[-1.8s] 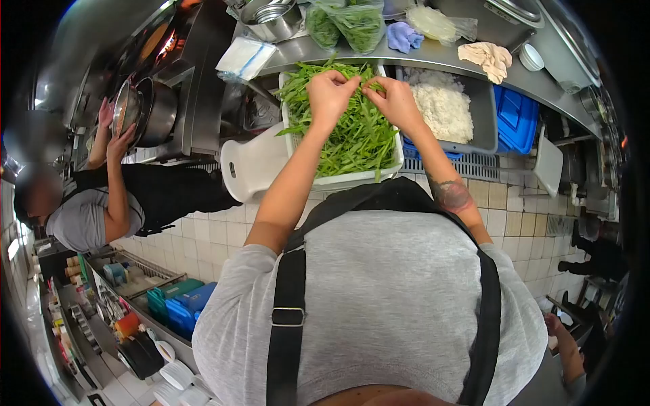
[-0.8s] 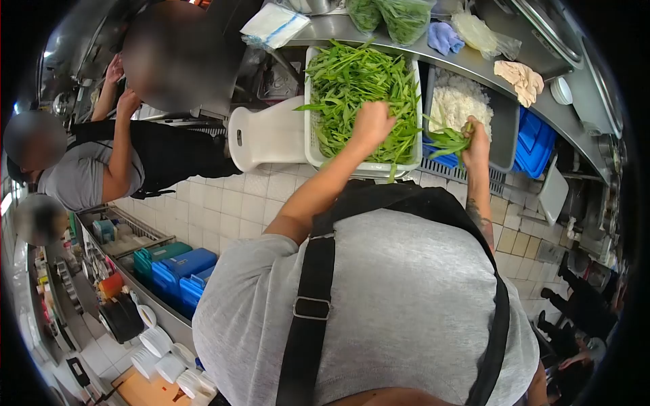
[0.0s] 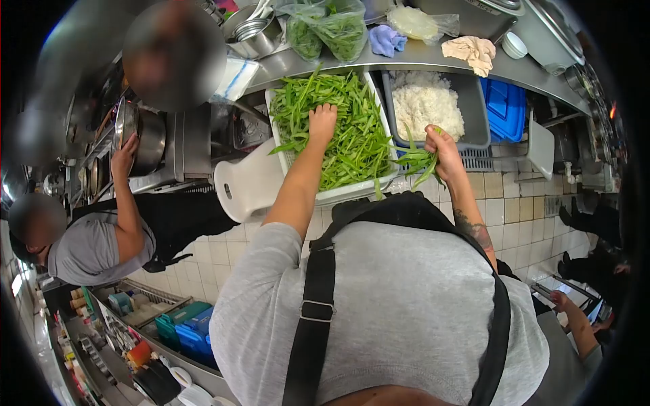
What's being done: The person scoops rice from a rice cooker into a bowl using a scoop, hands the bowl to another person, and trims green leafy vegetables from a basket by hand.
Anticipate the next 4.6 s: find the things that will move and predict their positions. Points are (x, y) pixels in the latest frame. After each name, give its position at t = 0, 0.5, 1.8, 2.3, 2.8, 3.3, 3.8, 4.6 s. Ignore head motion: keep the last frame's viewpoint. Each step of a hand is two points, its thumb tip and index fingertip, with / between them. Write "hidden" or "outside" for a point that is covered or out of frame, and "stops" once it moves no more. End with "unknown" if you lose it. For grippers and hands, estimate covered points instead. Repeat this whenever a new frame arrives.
bunch of leafy green stems: (421, 159) (401, 155) (369, 129) (369, 129) (391, 149) (420, 162) (369, 152) (370, 149)
leafy green stalk: hidden (301, 72) (344, 110) (349, 113) hidden hidden hidden hidden
leafy green stalk: hidden hidden hidden hidden hidden (304, 151) (327, 144) (347, 120)
left hand: (327, 119)/(330, 112) (305, 75)/(304, 72) (328, 96)/(327, 94) (342, 100)/(340, 99) (371, 138)/(367, 137) (305, 146)/(296, 147) (321, 143)/(312, 145) (315, 112)/(321, 108)
right hand: (428, 127)/(426, 130) (401, 123)/(399, 127) (361, 114)/(359, 110) (350, 108)/(347, 110) (399, 112)/(395, 115) (417, 128)/(414, 130) (344, 132)/(346, 130) (353, 122)/(349, 130)

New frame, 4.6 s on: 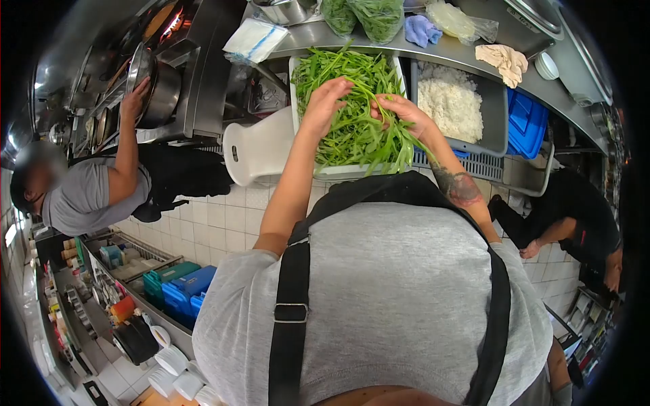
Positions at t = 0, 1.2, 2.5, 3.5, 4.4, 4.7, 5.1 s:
bunch of leafy green stems: (391, 130) (418, 117) (405, 127) (453, 145) (389, 146) (392, 148) (396, 146)
leafy green stalk: (372, 97) (385, 107) (386, 103) hidden hidden hidden hidden
left hand: (341, 84)/(347, 81) (359, 101)/(355, 99) (378, 92)/(370, 96) (351, 136)/(348, 124) (364, 145)/(364, 140) (339, 122)/(340, 122) (342, 110)/(342, 116)
right hand: (378, 100)/(372, 107) (415, 85)/(406, 87) (385, 104)/(382, 103) (464, 116)/(458, 119) (371, 137)/(365, 136) (372, 141)/(372, 142) (378, 141)/(376, 142)

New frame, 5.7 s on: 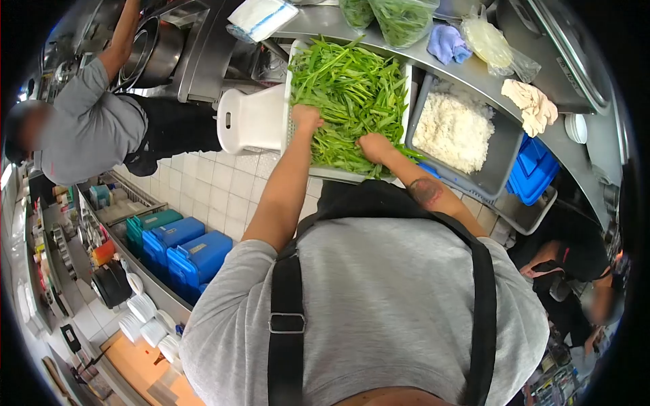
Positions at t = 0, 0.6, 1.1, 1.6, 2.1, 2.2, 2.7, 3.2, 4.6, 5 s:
bunch of leafy green stems: (382, 158) (380, 130) (381, 116) (372, 127) (375, 133) (375, 132) (378, 146) (402, 157) (403, 166) (380, 155)
leafy green stalk: (319, 116) (322, 94) (359, 103) (342, 104) (349, 107) (348, 107) (367, 121) hidden hidden hidden
left hand: (321, 108)/(316, 106) (296, 98)/(297, 100) (327, 114)/(336, 121) (336, 91)/(338, 89) (337, 89)/(332, 87) (338, 91)/(331, 90) (365, 114)/(360, 117) (400, 129)/(393, 131) (323, 114)/(326, 113) (306, 103)/(304, 101)
right hand: (367, 149)/(363, 147) (369, 109)/(367, 108) (371, 86)/(369, 89) (350, 109)/(351, 103) (363, 113)/(361, 105) (364, 110)/(360, 105) (367, 118)/(362, 119) (403, 127)/(397, 132) (389, 143)/(389, 138) (359, 135)/(358, 129)

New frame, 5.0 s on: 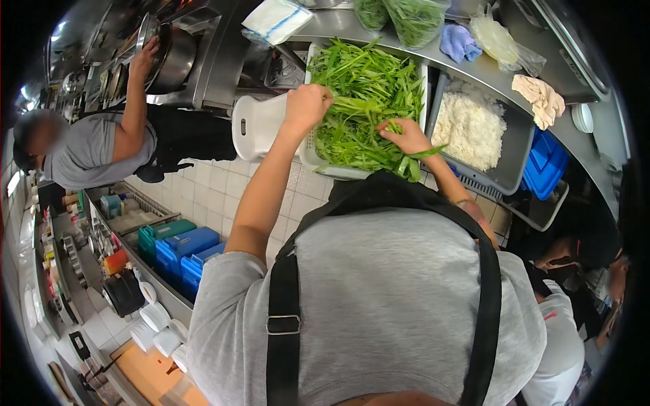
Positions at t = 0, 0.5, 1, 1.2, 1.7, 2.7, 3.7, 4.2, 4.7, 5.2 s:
bunch of leafy green stems: (404, 152) (390, 139) (403, 123) (407, 125) (401, 132) (440, 109) (407, 105) (455, 109) (431, 110) (399, 117)
leafy green stalk: (347, 104) (352, 105) (357, 106) (356, 108) (371, 102) (377, 98) (391, 88) hidden hidden hidden
left hand: (330, 102)/(328, 100) (338, 123)/(327, 110) (354, 85)/(350, 88) (350, 80)/(346, 85) (359, 82)/(357, 78) (341, 85)/(345, 80) (371, 76)/(374, 72) (316, 60)/(322, 55) (339, 71)/(345, 68) (381, 83)/(389, 88)
right hand: (383, 133)/(381, 128) (371, 112)/(381, 110) (384, 100)/(390, 94) (385, 98)/(390, 96) (381, 111)/(380, 114) (441, 70)/(434, 70) (411, 70)/(407, 73) (464, 73)/(457, 75) (424, 67)/(414, 73) (385, 96)/(385, 88)

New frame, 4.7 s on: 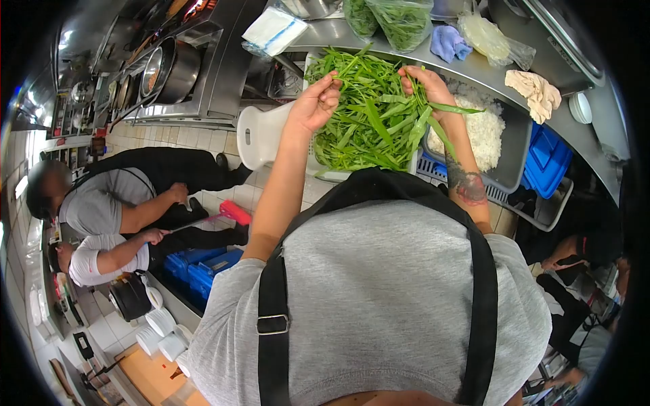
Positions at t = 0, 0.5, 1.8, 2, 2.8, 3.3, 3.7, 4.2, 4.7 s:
bunch of leafy green stems: (417, 109) (388, 118) (381, 134) (382, 129) (403, 117) (394, 120) (428, 118) (423, 125) (387, 129)
leafy green stalk: hidden hidden (358, 98) (363, 93) (365, 99) (374, 89) hidden hidden hidden
left hand: (327, 77)/(333, 74) (367, 85)/(376, 90) (349, 114)/(350, 112) (338, 115)/(336, 114) (350, 71)/(354, 69) (354, 72)/(358, 66) (339, 104)/(341, 104) (348, 99)/(345, 104) (357, 83)/(352, 84)
right hand: (408, 67)/(399, 73) (373, 98)/(373, 91) (359, 104)/(364, 108) (361, 99)/(364, 101) (388, 86)/(388, 91) (381, 87)/(376, 97) (432, 82)/(426, 84) (418, 93)/(415, 94) (370, 104)/(370, 99)

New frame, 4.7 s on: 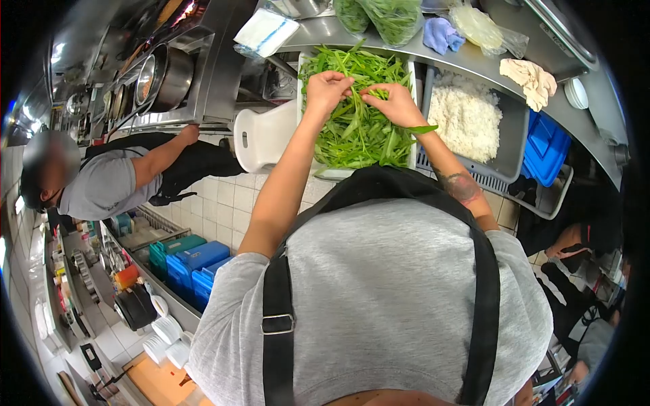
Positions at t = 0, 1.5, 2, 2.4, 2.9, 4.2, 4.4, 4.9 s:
bunch of leafy green stems: (385, 124) (387, 116) (414, 104) (423, 115) (425, 120) (383, 126) (387, 123) (387, 130)
left hand: (352, 79)/(347, 80) (362, 69)/(357, 72) (361, 90)/(354, 92) (380, 153)/(377, 141) (346, 124)/(347, 117) (355, 102)/(356, 92) (348, 91)/(347, 83) (353, 77)/(355, 74)
right hand: (365, 100)/(366, 95) (372, 84)/(368, 89) (414, 70)/(408, 72) (429, 76)/(426, 78) (423, 89)/(422, 87) (360, 95)/(363, 95) (371, 92)/(368, 94) (372, 93)/(365, 101)

